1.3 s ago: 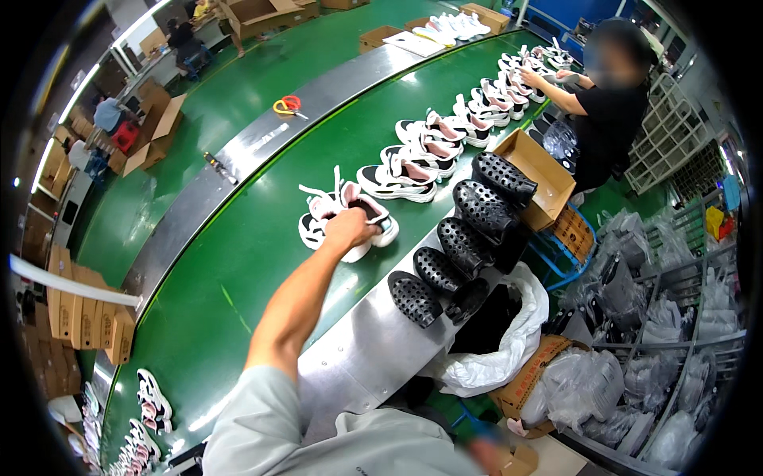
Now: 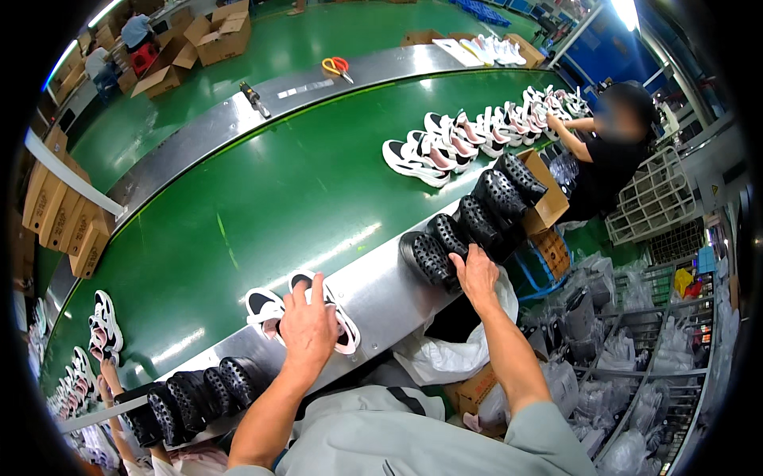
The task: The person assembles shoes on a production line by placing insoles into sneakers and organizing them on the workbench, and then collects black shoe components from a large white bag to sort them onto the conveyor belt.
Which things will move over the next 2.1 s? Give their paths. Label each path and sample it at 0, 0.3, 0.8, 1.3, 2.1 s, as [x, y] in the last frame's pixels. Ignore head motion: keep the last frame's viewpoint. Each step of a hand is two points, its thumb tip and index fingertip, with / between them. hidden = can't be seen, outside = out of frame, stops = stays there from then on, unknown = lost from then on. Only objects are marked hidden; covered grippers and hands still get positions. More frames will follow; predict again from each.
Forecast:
black perforated shoe insert: [449, 236] [449, 236] [453, 238] [534, 239] [487, 291]
black perforated shoe insert: hidden hidden hidden [451, 237] [438, 255]
left hand: [334, 312]/[320, 286] [438, 302]/[443, 275] [434, 293]/[441, 280] [444, 278]/[445, 257] [439, 247]/[433, 234]
right hand: [452, 255]/[470, 252] [452, 260]/[470, 257] [460, 267]/[475, 254] [531, 270]/[526, 268] [486, 320]/[481, 319]

